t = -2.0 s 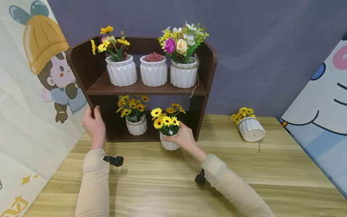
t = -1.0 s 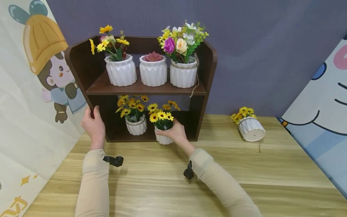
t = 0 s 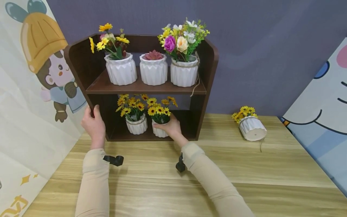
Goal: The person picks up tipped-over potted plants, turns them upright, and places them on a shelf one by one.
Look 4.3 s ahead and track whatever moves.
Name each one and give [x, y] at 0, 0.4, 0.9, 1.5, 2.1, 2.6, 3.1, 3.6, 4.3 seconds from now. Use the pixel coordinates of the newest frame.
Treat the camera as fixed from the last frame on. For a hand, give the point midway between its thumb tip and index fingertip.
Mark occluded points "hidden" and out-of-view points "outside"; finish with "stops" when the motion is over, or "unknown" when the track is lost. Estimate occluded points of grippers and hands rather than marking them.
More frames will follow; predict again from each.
right hand: [161, 118] [162, 116] [162, 115] [161, 114] [162, 115] [164, 117] [168, 121] [169, 126] [180, 130]

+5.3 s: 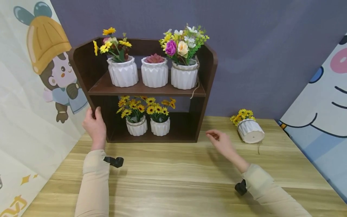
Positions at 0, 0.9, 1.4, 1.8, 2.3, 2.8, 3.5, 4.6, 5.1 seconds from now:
right hand: [209, 135] [231, 125] [243, 121] [247, 120] [246, 121] [246, 122] [248, 123] [248, 127] [248, 131]

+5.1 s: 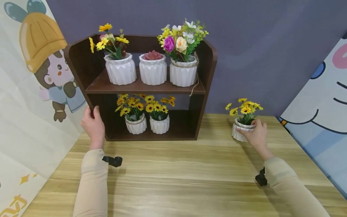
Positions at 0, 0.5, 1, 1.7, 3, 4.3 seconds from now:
white pot of yellow flowers: [243, 125] [247, 129] [247, 129] [246, 129] [244, 133] [223, 146]
right hand: [248, 129] [253, 135] [255, 132] [252, 129] [250, 132] [229, 144]

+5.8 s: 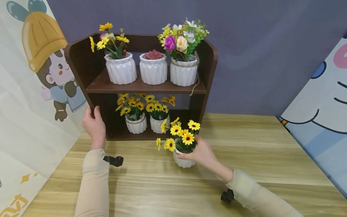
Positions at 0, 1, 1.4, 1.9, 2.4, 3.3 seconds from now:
white pot of yellow flowers: [184, 149] [177, 130] [180, 125] [179, 123] [179, 121] [179, 118]
right hand: [187, 147] [181, 125] [181, 121] [180, 117] [180, 115] [181, 111]

